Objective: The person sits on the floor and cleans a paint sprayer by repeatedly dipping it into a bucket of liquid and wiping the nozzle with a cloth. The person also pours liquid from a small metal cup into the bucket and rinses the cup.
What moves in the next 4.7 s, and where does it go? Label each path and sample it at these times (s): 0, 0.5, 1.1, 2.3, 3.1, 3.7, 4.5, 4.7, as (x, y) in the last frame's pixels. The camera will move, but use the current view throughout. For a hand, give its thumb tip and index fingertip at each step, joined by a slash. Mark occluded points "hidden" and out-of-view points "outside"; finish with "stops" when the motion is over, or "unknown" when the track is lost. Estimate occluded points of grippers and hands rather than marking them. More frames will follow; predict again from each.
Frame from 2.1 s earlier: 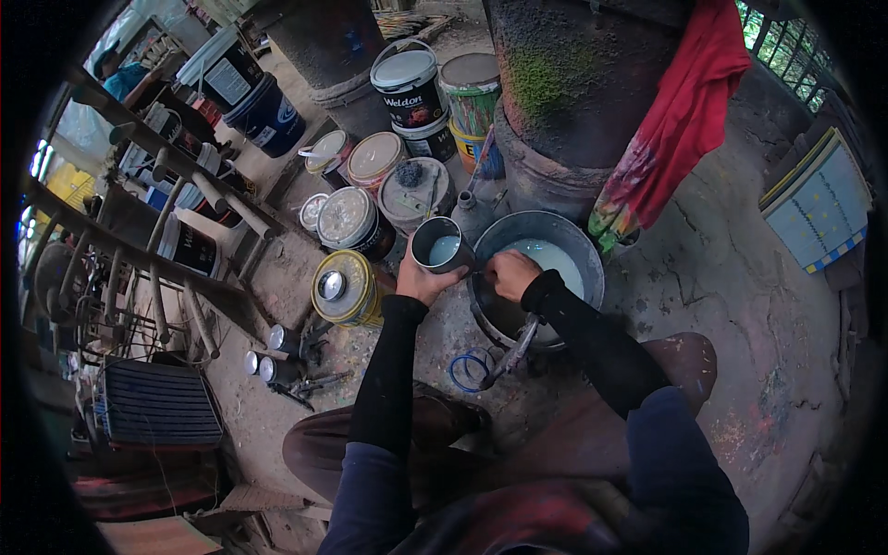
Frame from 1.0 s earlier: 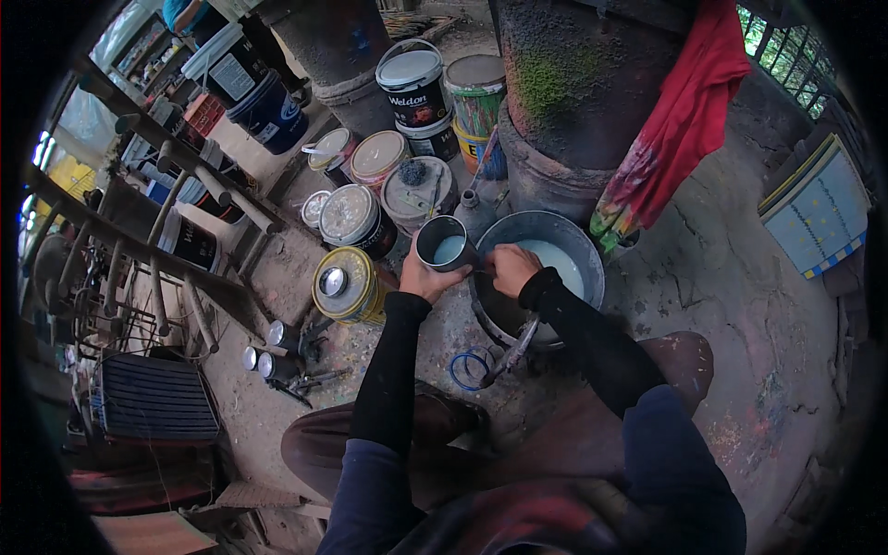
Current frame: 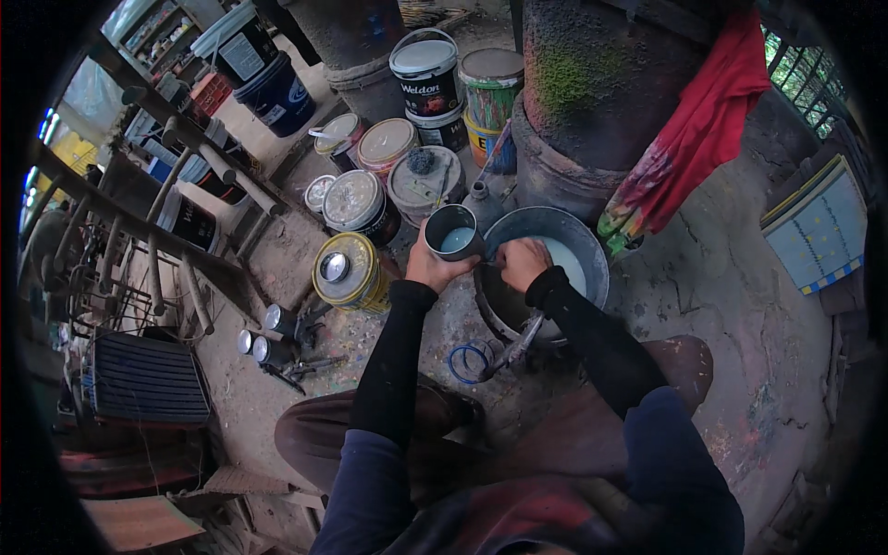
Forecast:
metal spray gun cup: (454, 233) (453, 234) (455, 235) (461, 233) (464, 237) (485, 232) (508, 225) (498, 220)
thin cleaning stick: (493, 264) (491, 263) (493, 264) hidden hidden (517, 262) hidden hidden
left hand: (478, 262)/(452, 217) (477, 263)/(450, 219) (478, 261)/(450, 219) (481, 261)/(454, 218) (488, 267)/(457, 221) (507, 263)/(480, 217) (523, 258)/(499, 207) (521, 254)/(493, 204)
right hand: (504, 269)/(503, 266) (504, 268)/(501, 262) (509, 269)/(504, 263) (504, 271)/(496, 261) (505, 268)/(498, 261) (527, 264)/(524, 260) (534, 258)/(532, 254) (535, 256)/(533, 252)

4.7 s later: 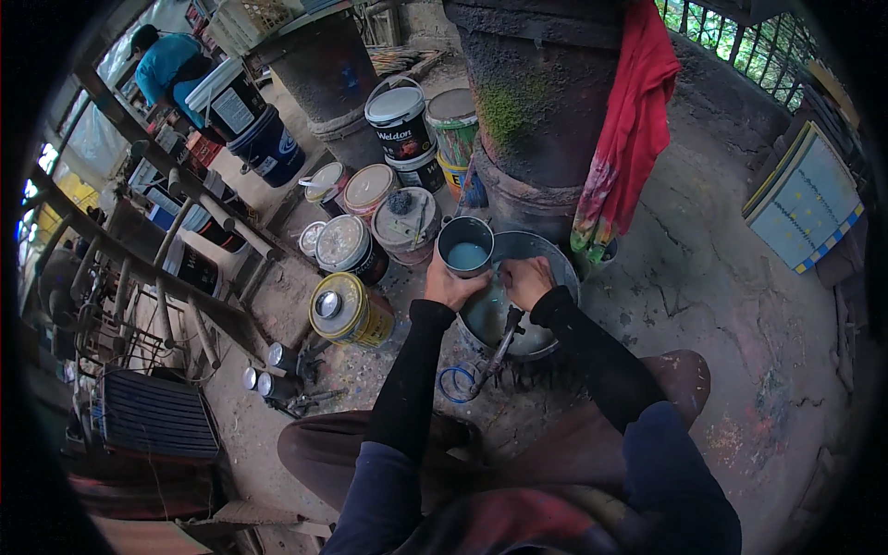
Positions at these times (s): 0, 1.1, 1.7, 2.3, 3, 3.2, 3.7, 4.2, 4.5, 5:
metal spray gun cup: (466, 247) (460, 242) (478, 255) (502, 263) (493, 268) (488, 267) (493, 264) (506, 260) stops
thin cleaning stick: hidden (501, 272) (565, 244) (579, 237) (589, 225) (583, 226) (569, 229) (523, 244) (535, 257) (519, 256)
left hand: (490, 276)/(461, 233) (487, 273)/(467, 233) (481, 285)/(460, 233) (476, 269)/(508, 243) (507, 292)/(481, 227) (506, 292)/(476, 227) (507, 291)/(478, 229) (511, 289)/(489, 224) stops
right hand: (507, 277)/(505, 274) (520, 274)/(516, 270) (568, 238)/(554, 236) (579, 246)/(560, 224) (579, 227)/(566, 224) (575, 228)/(562, 225) (575, 230)/(573, 224) (536, 243)/(539, 236) (545, 258)/(547, 252) (529, 260)/(531, 252)

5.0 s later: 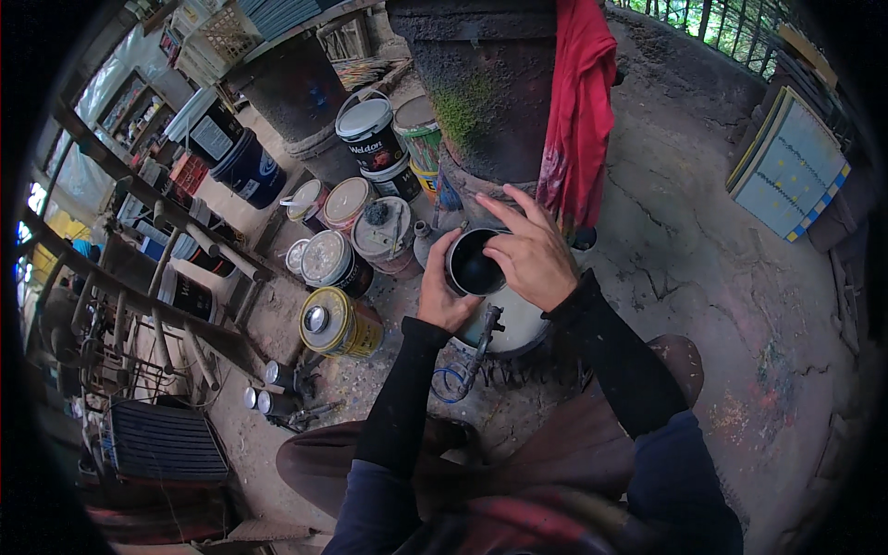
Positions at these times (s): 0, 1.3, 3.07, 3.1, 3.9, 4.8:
left hand: (488, 288)/(456, 231) (484, 289)/(455, 231) (478, 292)/(451, 233) (477, 291)/(450, 233) (461, 301)/(458, 236) (469, 291)/(461, 232)
right hand: (493, 258)/(494, 250) (491, 259)/(492, 253) (483, 258)/(483, 255) (483, 259)/(483, 256) (481, 267)/(481, 264) (497, 261)/(494, 256)

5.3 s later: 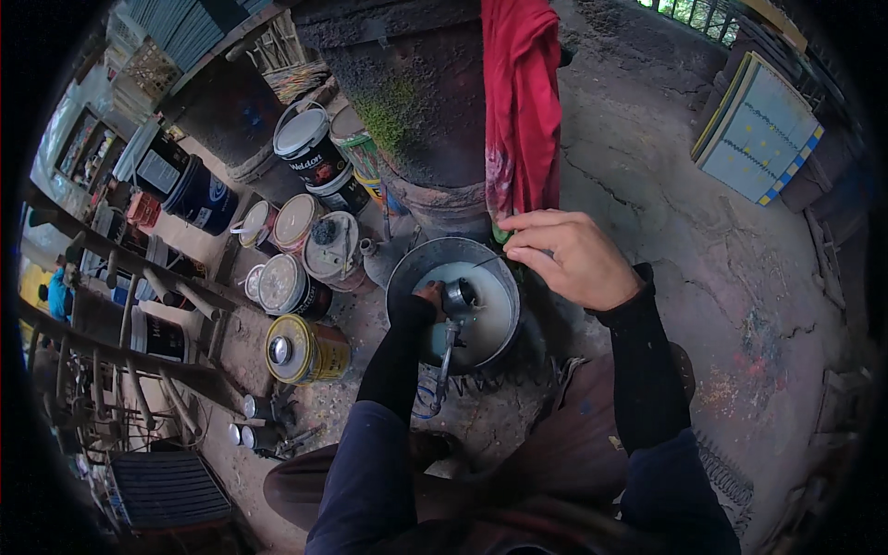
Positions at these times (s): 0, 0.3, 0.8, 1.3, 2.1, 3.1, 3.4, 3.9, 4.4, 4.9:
metal spray gun cup: (458, 297) (464, 304) (452, 284) (448, 286) (430, 268) (429, 275) stops
thin cleaning stick: (497, 257) (506, 249) (494, 256) (494, 258) (487, 250) (433, 279) stops
left hand: (448, 316)/(443, 283) (448, 323)/(447, 289) (434, 312)/(430, 265) (428, 305)/(439, 263) (428, 298)/(410, 243) (434, 305)/(411, 245) (450, 302)/(400, 252) (448, 289)/(390, 260) (443, 287)/(389, 261) (439, 286)/(388, 262)
right hand: (523, 251)/(517, 244) (528, 246)/(522, 239) (512, 251)/(509, 244) (506, 256)/(505, 248) (498, 254)/(494, 243) (443, 279)/(449, 277) stops

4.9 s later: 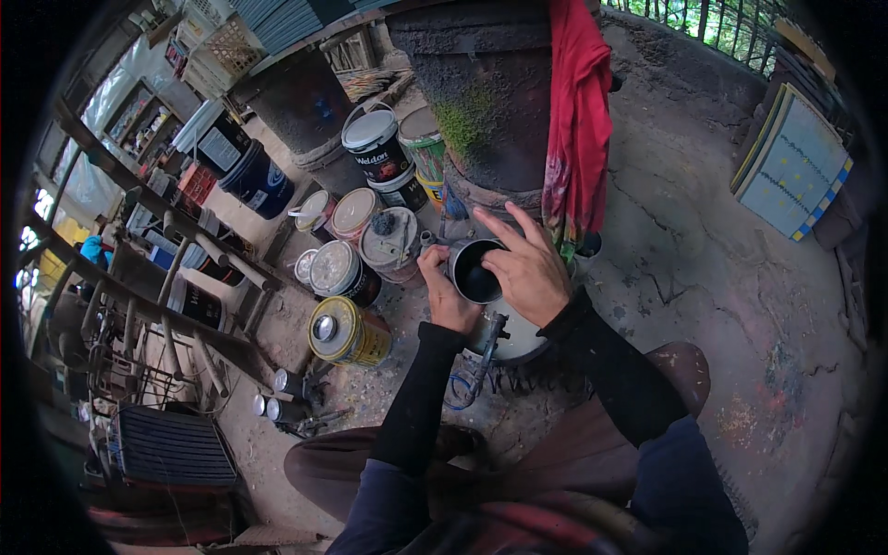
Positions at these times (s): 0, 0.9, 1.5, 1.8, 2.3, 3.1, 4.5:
metal spray gun cup: (477, 271) (474, 269) (476, 272) (479, 267) (477, 265) (476, 273) (443, 238)
thin cleaning stick: (481, 264) (477, 269) (477, 266) (483, 262) (488, 264) (476, 263) (521, 247)
left hand: (488, 279)/(444, 249) (489, 283)/(444, 251) (490, 286)/(446, 249) (483, 298)/(461, 238) (473, 298)/(463, 236) (475, 304)/(470, 238) (440, 247)/(447, 236)
right hand: (492, 267)/(494, 266) (488, 269)/(491, 268) (490, 269)/(490, 266) (493, 265)/(496, 264) (503, 261)/(500, 256) (490, 267)/(487, 263) (538, 244)/(534, 239)

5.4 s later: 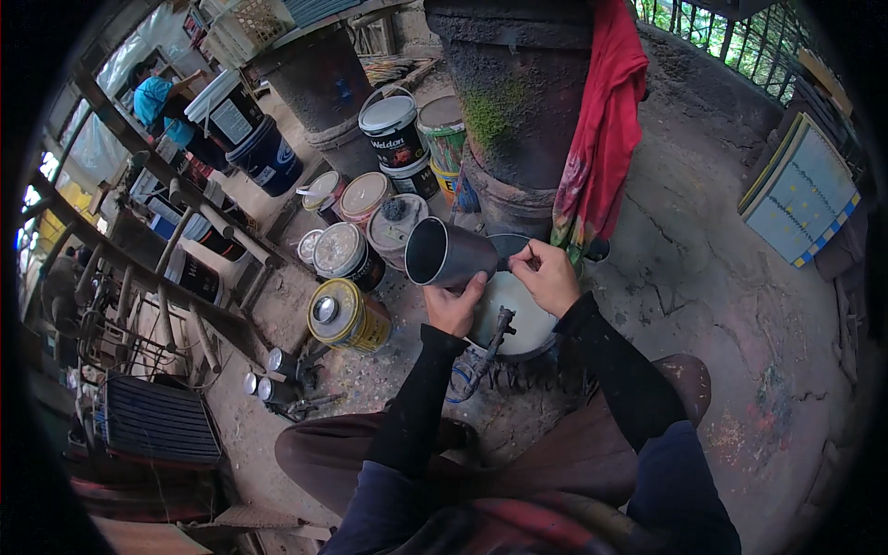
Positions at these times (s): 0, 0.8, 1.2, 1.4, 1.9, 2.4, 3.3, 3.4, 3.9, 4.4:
metal spray gun cup: (451, 254) (500, 274) (513, 298) (512, 302) (502, 287) (506, 270) (470, 251) (459, 244) (455, 238) (455, 237)
thin cleaning stick: (511, 259) (533, 241) (548, 242) (552, 251) (552, 232) (561, 227) (555, 230) (557, 221) (536, 246) (536, 247)
left hand: (481, 274)/(459, 251) (496, 295)/(481, 265) (504, 308)/(499, 291) (505, 313)/(499, 294) (496, 307)/(493, 270) (492, 292)/(496, 246) (493, 283)/(470, 240) (484, 275)/(468, 246) (451, 254)/(464, 236) (454, 250)/(462, 233)
right hand: (510, 264)/(516, 263) (541, 234)/(536, 237) (552, 234)/(547, 237) (553, 231)/(549, 234) (558, 219)/(552, 220) (568, 214)/(564, 216) (567, 220)/(559, 218) (569, 215)/(563, 212) (552, 238)/(550, 235) (550, 245)/(549, 240)

